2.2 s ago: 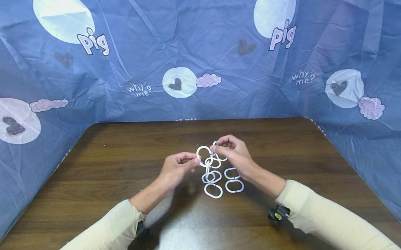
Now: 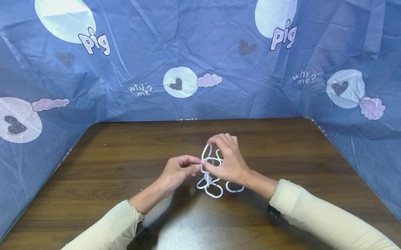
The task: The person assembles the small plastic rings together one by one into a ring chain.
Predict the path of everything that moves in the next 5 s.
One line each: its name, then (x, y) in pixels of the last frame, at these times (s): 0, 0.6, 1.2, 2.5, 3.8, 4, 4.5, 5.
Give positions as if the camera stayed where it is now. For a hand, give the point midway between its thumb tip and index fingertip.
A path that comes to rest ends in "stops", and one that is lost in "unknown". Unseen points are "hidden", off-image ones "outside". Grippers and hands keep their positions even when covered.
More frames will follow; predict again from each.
white plastic ring: (235, 185) (235, 185) (235, 185) (235, 185) (235, 185) (236, 187) (236, 187) (234, 172)
left hand: (199, 163) (197, 154) stops
right hand: (203, 152) (202, 154) (199, 158) (226, 170) (233, 185) (234, 185) (233, 184) (230, 171)

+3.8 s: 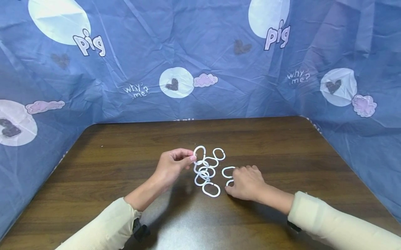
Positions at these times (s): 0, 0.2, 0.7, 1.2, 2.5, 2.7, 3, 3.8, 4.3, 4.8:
white plastic ring: (232, 185) (233, 186) (233, 185) (230, 170) (218, 147) (216, 148) (212, 151) (206, 150) (207, 148) (207, 147)
right hand: (230, 184) (231, 184) (230, 183) (227, 170) (215, 144) (212, 144) (209, 146) (206, 149) stops

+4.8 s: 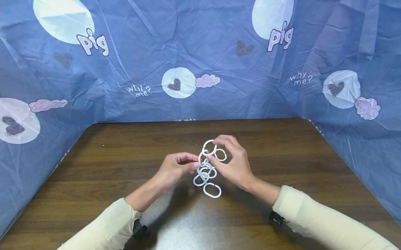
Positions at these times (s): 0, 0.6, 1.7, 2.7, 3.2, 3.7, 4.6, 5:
white plastic ring: (210, 147) (205, 148) (199, 147) (199, 150) stops
white plastic ring: (231, 173) (231, 173) (231, 173) (231, 173) (229, 173) (229, 173) (228, 153) (225, 151)
left hand: (198, 160) (193, 151) (191, 150) stops
right hand: (207, 149) (204, 150) (210, 152) (226, 173) (225, 174) (227, 173) (222, 151) (219, 149)

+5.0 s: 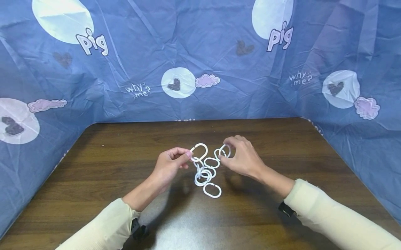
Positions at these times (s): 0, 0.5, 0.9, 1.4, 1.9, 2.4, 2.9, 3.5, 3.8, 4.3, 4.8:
white plastic ring: (199, 152) (200, 154) (204, 157) (204, 159) (201, 160) (202, 161) hidden hidden hidden hidden hidden
white plastic ring: (225, 151) (215, 143) (202, 146) (199, 154) (205, 148) (206, 147) (205, 149) (200, 153) stops
right hand: (218, 149) (210, 142) (198, 146) (195, 153) (200, 148) (201, 147) (200, 148) (197, 153) (195, 154) (207, 135) (216, 142)

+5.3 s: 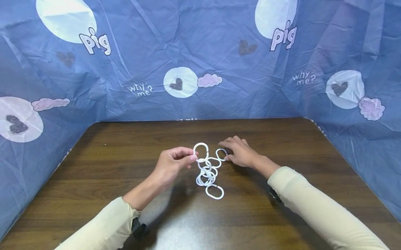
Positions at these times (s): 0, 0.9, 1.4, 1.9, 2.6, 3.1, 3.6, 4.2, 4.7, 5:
white plastic ring: (222, 155) (222, 155) (223, 156) (226, 157) (227, 149) (224, 147) (216, 147) (213, 147) stops
right hand: (219, 150) (215, 153) (218, 154) (222, 155) (223, 148) (220, 144) (214, 144) (212, 143) (212, 144) (209, 146)

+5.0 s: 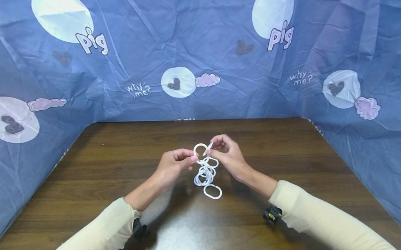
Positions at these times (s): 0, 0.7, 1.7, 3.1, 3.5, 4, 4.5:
white plastic ring: (200, 153) (202, 157) hidden (197, 163) stops
white plastic ring: (208, 149) (212, 145) (206, 151) (194, 151) stops
right hand: (206, 146) (208, 144) (203, 150) (211, 162) (211, 181) (208, 191) (208, 192)

